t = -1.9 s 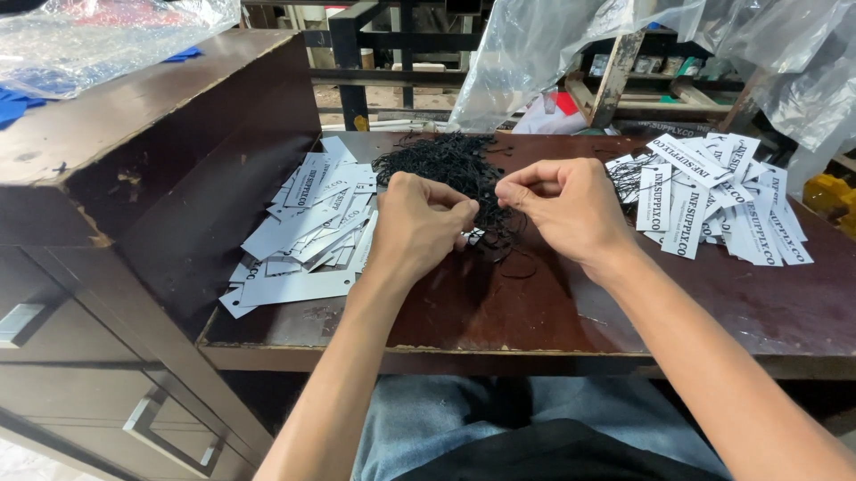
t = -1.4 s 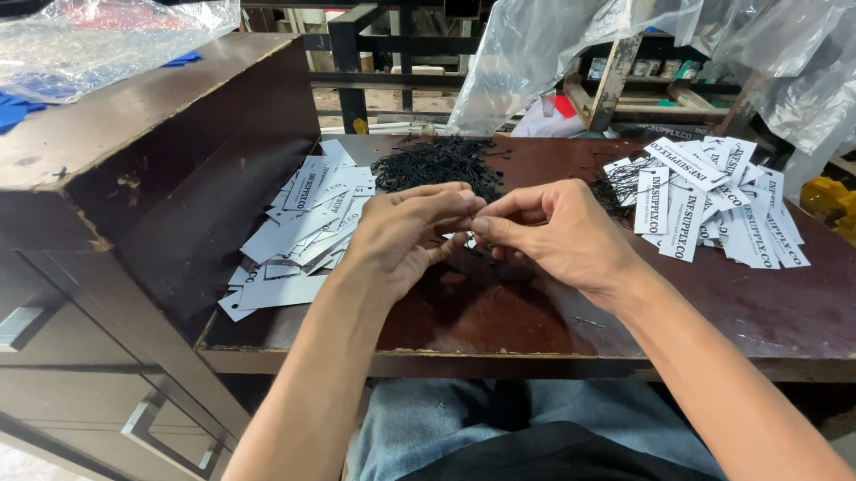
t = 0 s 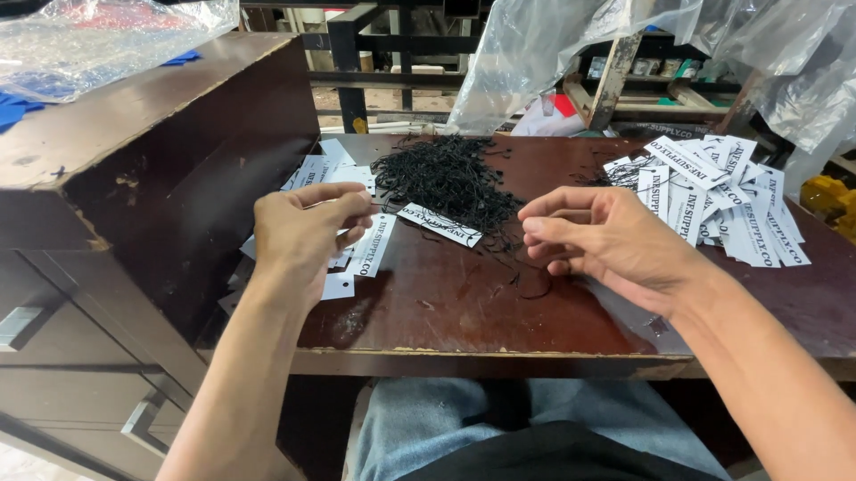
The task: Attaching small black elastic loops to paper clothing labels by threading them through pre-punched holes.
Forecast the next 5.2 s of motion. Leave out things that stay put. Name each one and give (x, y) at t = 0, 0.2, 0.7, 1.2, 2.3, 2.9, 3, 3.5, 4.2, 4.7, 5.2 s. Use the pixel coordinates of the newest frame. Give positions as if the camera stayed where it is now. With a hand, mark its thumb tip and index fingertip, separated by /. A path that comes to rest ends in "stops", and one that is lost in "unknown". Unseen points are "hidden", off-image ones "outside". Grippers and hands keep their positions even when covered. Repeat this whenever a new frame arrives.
white paper clothing label: hidden hidden hidden hidden hidden hidden hidden (380, 208) (400, 194) (457, 224) (469, 230)
black elastic loop: (515, 243) (516, 242) (538, 216) (533, 222) (492, 235) (477, 235) (477, 235) (476, 236) (477, 236) (481, 235) (485, 235)
left hand: (368, 201)/(364, 189) (361, 217)/(362, 206) (380, 245)/(368, 217) (381, 241)/(377, 214) (347, 217)/(342, 179) (332, 206)/(344, 192) (334, 206)/(345, 192) (369, 216)/(364, 208) (394, 200)/(405, 191) (451, 243)/(467, 219) (466, 252)/(488, 222)
right hand: (528, 228)/(518, 219) (530, 222)/(523, 223) (546, 203)/(545, 200) (538, 211)/(540, 207) (501, 229)/(500, 217) (487, 232)/(487, 219) (487, 233)/(486, 220) (483, 237)/(485, 220) (483, 238)/(483, 233) stops

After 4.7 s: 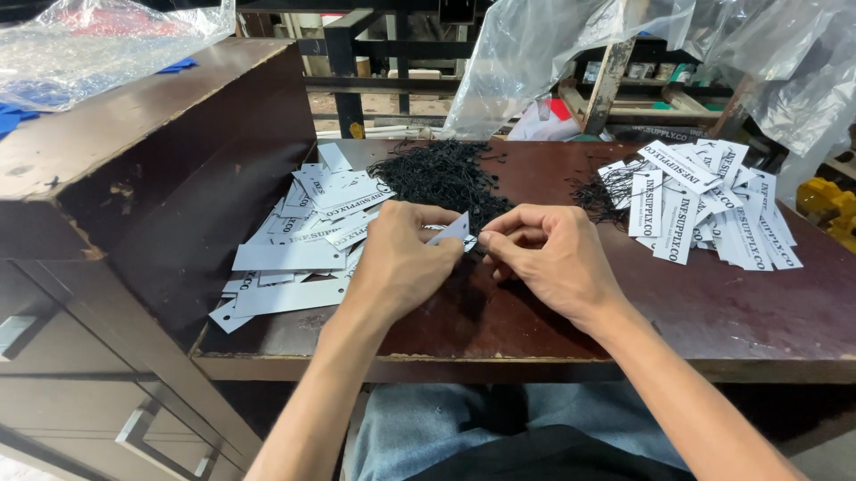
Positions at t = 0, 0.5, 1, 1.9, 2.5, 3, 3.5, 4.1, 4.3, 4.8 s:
white paper clothing label: (452, 230) (464, 236) (485, 228) (468, 275) (452, 238) (452, 234) (458, 227) (474, 217) (484, 211) (487, 205)
black elastic loop: (476, 240) (480, 240) (490, 237) (482, 231) (428, 205) (422, 212) (395, 200) (392, 197) (397, 199) (412, 201)
left hand: (446, 248)/(463, 225) (461, 258)/(483, 228) (480, 228)/(491, 222) (472, 237)/(476, 227) (428, 199)/(423, 192) (418, 208)/(412, 203) (354, 214)/(350, 210) (322, 219)/(317, 213) (322, 224)/(318, 220) (342, 243)/(334, 228)
right hand: (482, 243)/(479, 241) (479, 242)/(477, 242) (479, 242)/(480, 241) (471, 241)/(466, 235) (469, 249)/(465, 244) (476, 251)/(471, 247) (484, 247)/(483, 243) (496, 239)/(493, 236) (504, 233)/(500, 230) (508, 230)/(505, 223)

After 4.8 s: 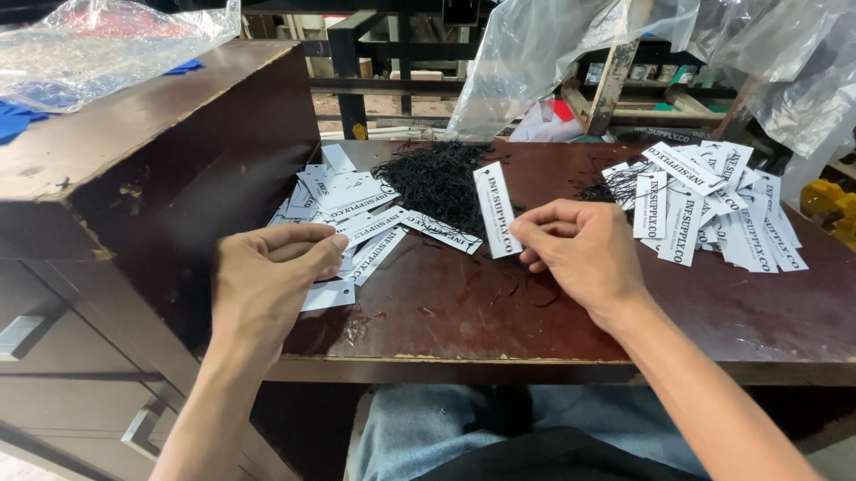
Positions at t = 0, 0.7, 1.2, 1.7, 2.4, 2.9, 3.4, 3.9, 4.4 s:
white paper clothing label: (496, 208) (705, 164) (701, 179) stops
black elastic loop: hidden hidden hidden hidden (501, 256) (495, 238) (508, 237) (500, 235) (512, 232)
left hand: (348, 245)/(340, 230) (343, 240)/(340, 240) (370, 252)/(379, 253) (432, 252)/(438, 249) (475, 252)/(488, 247) (478, 245)/(487, 234) (499, 232)/(498, 223) (475, 223)/(479, 219) (509, 242)/(507, 230)
right hand: (514, 232)/(511, 225) (699, 168)/(717, 176) (676, 175)/(695, 192) (513, 242)/(519, 230) (501, 251)/(502, 248) (500, 230)/(502, 223) (501, 215)/(502, 204) (512, 226)/(514, 202) (515, 210)/(513, 192)

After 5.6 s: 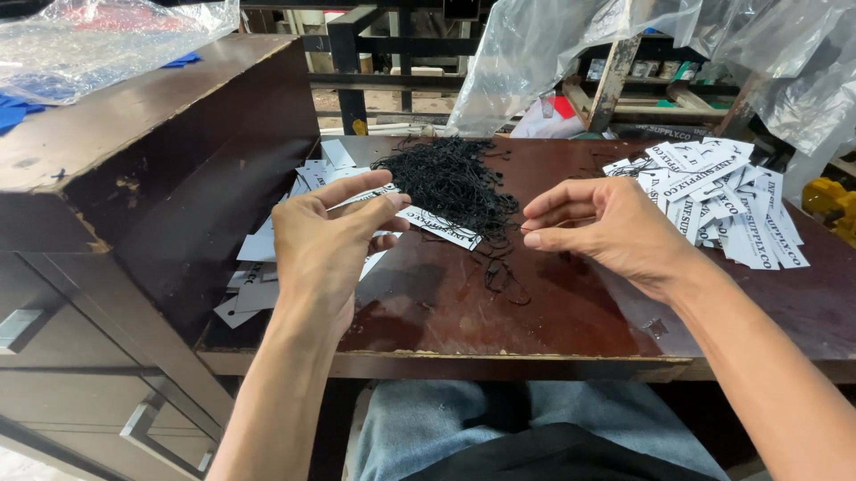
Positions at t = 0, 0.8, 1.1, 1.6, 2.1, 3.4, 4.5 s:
black elastic loop: (461, 218) (447, 217) (378, 234) (368, 258) (376, 268) (477, 228) (488, 229)
left hand: (397, 203)/(387, 181) (363, 201)/(357, 185) (353, 201)/(352, 188) (328, 178)/(323, 173) (322, 222)/(326, 203) (364, 213)/(330, 161) (422, 212)/(419, 190)
right hand: (525, 247)/(523, 214) (533, 242)/(532, 224) (525, 239)/(521, 220) (514, 219)/(514, 230) (456, 236)/(451, 235) (485, 228)/(483, 217) (498, 233)/(495, 220)

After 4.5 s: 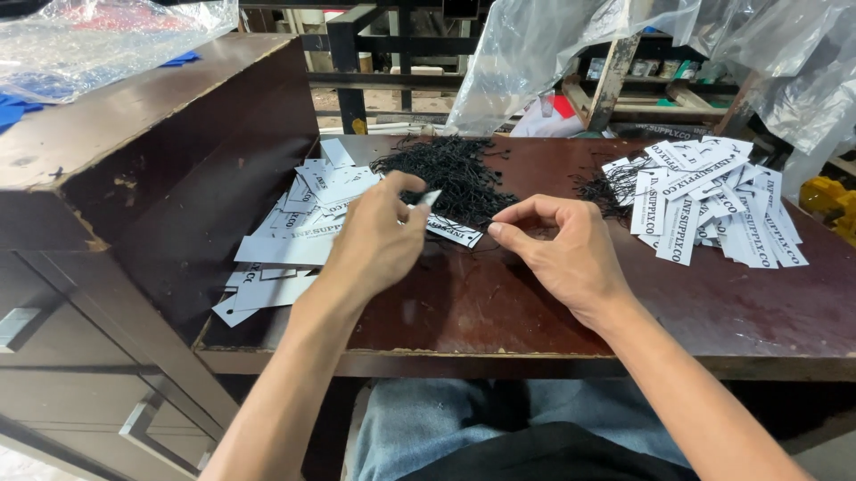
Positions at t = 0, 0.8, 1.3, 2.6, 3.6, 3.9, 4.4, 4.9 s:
white paper clothing label: (427, 202) (485, 221) (486, 220) (455, 251) (488, 217) (506, 217) (522, 217) (600, 180)
black elastic loop: (487, 227) (486, 228) (487, 229) (477, 217) (438, 185) (427, 186) (419, 190) hidden
left hand: (421, 210)/(418, 189) (468, 224)/(475, 214) (471, 228)/(478, 217) (457, 212)/(463, 207) (400, 192)/(405, 192) (357, 192)/(361, 190) (331, 200)/(330, 195) (374, 218)/(374, 224)
right hand: (497, 231)/(494, 219) (488, 228)/(490, 222) (487, 230)/(492, 225) (488, 226)/(487, 227) (502, 241)/(498, 229) (523, 243)/(516, 231) (536, 241)/(531, 229) (614, 207)/(615, 195)

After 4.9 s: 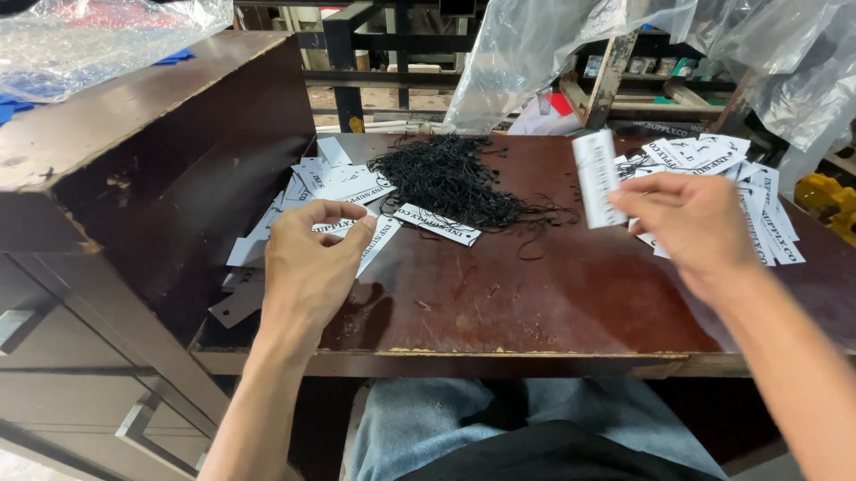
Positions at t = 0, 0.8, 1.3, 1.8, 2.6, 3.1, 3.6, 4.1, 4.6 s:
white paper clothing label: (598, 179) (738, 138) (705, 155) stops
black elastic loop: hidden hidden hidden (539, 228) (523, 239) (512, 240) (491, 245) (472, 236) (431, 234)
left hand: (370, 218)/(370, 224) (367, 229)/(372, 235) (379, 225)/(381, 235) (380, 227)/(383, 222) (485, 230)/(497, 242) (504, 229)/(504, 248) (475, 210)/(473, 205) (415, 194)/(417, 193) (366, 185)/(369, 184)
right hand: (612, 205)/(613, 193) (709, 152)/(735, 155) (630, 184)/(640, 189) (555, 224)/(554, 223) (522, 224)/(526, 211) (506, 237)/(514, 229) (508, 255)/(519, 246) (520, 266)/(526, 258) (528, 268)/(533, 261)

